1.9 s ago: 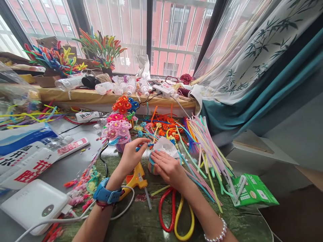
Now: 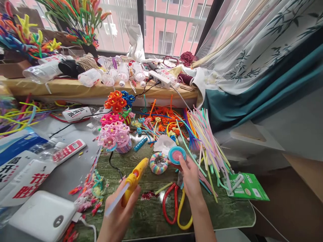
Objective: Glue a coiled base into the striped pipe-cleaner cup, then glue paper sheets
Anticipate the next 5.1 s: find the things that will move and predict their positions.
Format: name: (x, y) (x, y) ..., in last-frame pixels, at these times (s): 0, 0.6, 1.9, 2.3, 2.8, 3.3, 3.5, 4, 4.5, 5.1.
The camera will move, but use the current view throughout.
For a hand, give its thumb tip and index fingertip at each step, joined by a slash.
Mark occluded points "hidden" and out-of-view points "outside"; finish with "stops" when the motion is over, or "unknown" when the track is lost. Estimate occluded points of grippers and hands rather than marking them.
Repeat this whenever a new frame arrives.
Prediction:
blue and pink coiled base: (177, 155) (179, 159) (202, 206) stops
yellow hot glue gun: (134, 179) (137, 172) (144, 234) stops
white paper sheet: (164, 145) (164, 145) (180, 159) (171, 165) (167, 176) (165, 181) (166, 179) (171, 171) (165, 177) (166, 183)
left hand: (138, 188)/(136, 193) (138, 183)/(136, 193) (170, 167)/(163, 151) (167, 165)/(165, 159) (156, 175)/(165, 176) (157, 173)/(162, 165) (163, 176)/(162, 171) (171, 188)/(180, 180) (169, 181)/(165, 175) (166, 183)/(164, 178)
right hand: (180, 156)/(174, 152) (178, 160)/(176, 164) (195, 153)/(193, 156) (175, 164)/(173, 158) (187, 170)/(171, 169) (166, 181)/(167, 167) (165, 178)/(167, 167) (177, 173)/(169, 165) (170, 174)/(167, 167) (169, 178)/(168, 175)

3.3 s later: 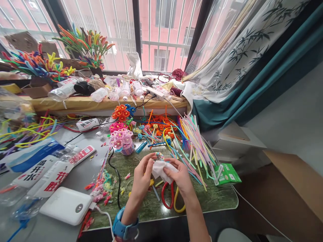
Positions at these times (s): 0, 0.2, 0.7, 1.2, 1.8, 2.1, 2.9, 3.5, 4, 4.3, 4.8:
white paper sheet: (162, 170) (163, 169) (166, 163) (162, 168) (162, 171) (161, 171) (159, 173) (164, 169) (160, 170) (158, 172) (161, 170)
left hand: (155, 162)/(159, 158) (160, 166)/(160, 163) (167, 174)/(173, 168) (165, 168)/(162, 166) (162, 168)/(161, 167) (161, 171)/(159, 170) (158, 169)/(154, 168) (159, 171)/(163, 167) (158, 168)/(157, 164) (156, 168)/(155, 170) (157, 173)/(164, 167)
right hand: (162, 168)/(163, 160) (162, 167)/(163, 161) (170, 162)/(165, 159) (165, 164)/(164, 161) (164, 166)/(164, 165) (163, 168)/(163, 166) (159, 169)/(162, 168) (162, 165)/(163, 164) (163, 164)/(165, 163) (159, 168)/(159, 167) (161, 165)/(162, 166)

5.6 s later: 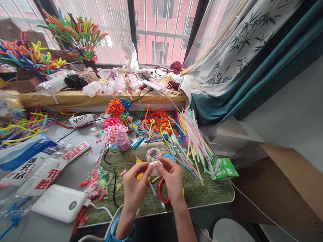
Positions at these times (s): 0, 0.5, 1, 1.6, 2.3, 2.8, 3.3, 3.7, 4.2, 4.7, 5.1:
left hand: (154, 167)/(152, 166) (152, 169)/(158, 166) (151, 167)/(154, 160) (153, 167)/(152, 164) (153, 167)/(152, 165) (155, 170)/(160, 167) (153, 167)/(155, 162) (152, 166)/(151, 165) (154, 169)/(157, 165) (155, 165)/(155, 166) (155, 169)/(159, 166)
right hand: (157, 163)/(157, 159) (156, 163)/(156, 163) (160, 161)/(160, 160) (156, 165)/(156, 161) (156, 165)/(154, 166) (158, 163)/(157, 163) (160, 162)/(159, 161) (157, 165)/(157, 162) (157, 164)/(157, 165) stops

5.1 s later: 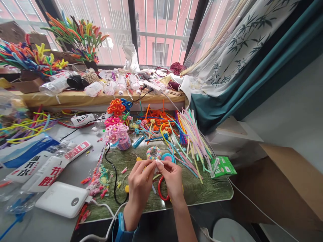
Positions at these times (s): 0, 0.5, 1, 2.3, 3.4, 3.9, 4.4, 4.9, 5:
white paper sheet: (157, 166) (156, 165) (155, 168) (156, 163) (157, 153) (157, 156) (155, 162) (155, 153) (155, 153)
left hand: (155, 166)/(158, 164) (153, 163)/(153, 159) (152, 163)/(153, 165) (155, 164)/(153, 159) (157, 152)/(158, 150) (158, 154)/(157, 155) (156, 161)/(155, 158) (155, 150)/(153, 150) (155, 149)/(154, 150)
right hand: (157, 162)/(156, 164) (159, 161)/(158, 160) (157, 164)/(156, 168) (158, 161)/(157, 162) (160, 151)/(160, 149) (159, 154)/(159, 154) (157, 159)/(158, 158) (157, 149)/(159, 151) (157, 147)/(159, 150)

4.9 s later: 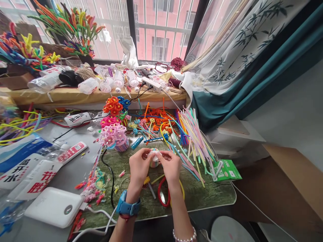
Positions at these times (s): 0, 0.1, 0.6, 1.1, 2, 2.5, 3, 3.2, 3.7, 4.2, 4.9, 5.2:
striped pipe-cleaner cup: (154, 161) (154, 161) (154, 161) (154, 161) (154, 161) (154, 161) (154, 161) (154, 161) (154, 161) (154, 161) (150, 150) (152, 148)
white paper sheet: (155, 157) (155, 156) (155, 153) (156, 154) (155, 156) (157, 164) (157, 165) (156, 165) (156, 153) (153, 151) stops
left hand: (155, 153)/(153, 153) (154, 152)/(153, 152) (152, 156)/(155, 154) (155, 159)/(156, 150) (157, 159)/(157, 157) (154, 162)/(158, 156) (157, 163)/(158, 161) (155, 161)/(156, 161) (150, 152)/(152, 150) (151, 153)/(153, 150) (150, 147)/(150, 145) (150, 147)/(149, 146)
right hand: (156, 152)/(158, 153) (157, 150)/(159, 152) (157, 150)/(158, 154) (158, 149)/(159, 153) (157, 157)/(155, 157) (158, 163)/(156, 163) (160, 165)/(158, 165) (158, 164)/(157, 160) (158, 150)/(157, 153) (155, 149)/(153, 150) (154, 148)/(156, 143) (150, 161)/(155, 143)

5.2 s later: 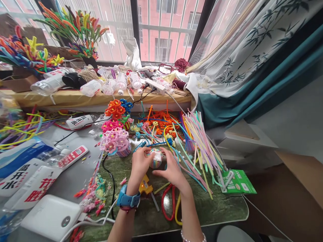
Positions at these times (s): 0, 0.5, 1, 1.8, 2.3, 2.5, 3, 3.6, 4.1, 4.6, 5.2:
striped pipe-cleaner cup: (157, 161) (165, 172) (170, 210) (167, 202) (169, 205) (168, 204) (167, 205) (155, 197) (159, 196) (155, 201) (153, 199)
white paper sheet: (157, 156) (160, 160) (164, 178) (163, 178) (164, 176) (164, 176) (164, 176) (159, 173) (161, 173) (158, 173) (155, 170)
left hand: (153, 153)/(152, 151) (159, 157)/(155, 156) (160, 174)/(157, 162) (158, 178)/(155, 161) (161, 180)/(156, 162) (164, 180)/(156, 162) (160, 178)/(155, 162) (152, 175)/(147, 161) (155, 176)/(151, 162) (152, 176)/(147, 163) (151, 175)/(145, 162)
right hand: (153, 168)/(158, 149) (154, 172)/(159, 153) (170, 186)/(169, 162) (164, 181)/(165, 166) (163, 183)/(168, 168) (163, 183)/(168, 168) (167, 183)/(168, 165) (163, 176)/(160, 176) (165, 177)/(159, 173) (163, 178)/(159, 177) (159, 177)/(158, 176)

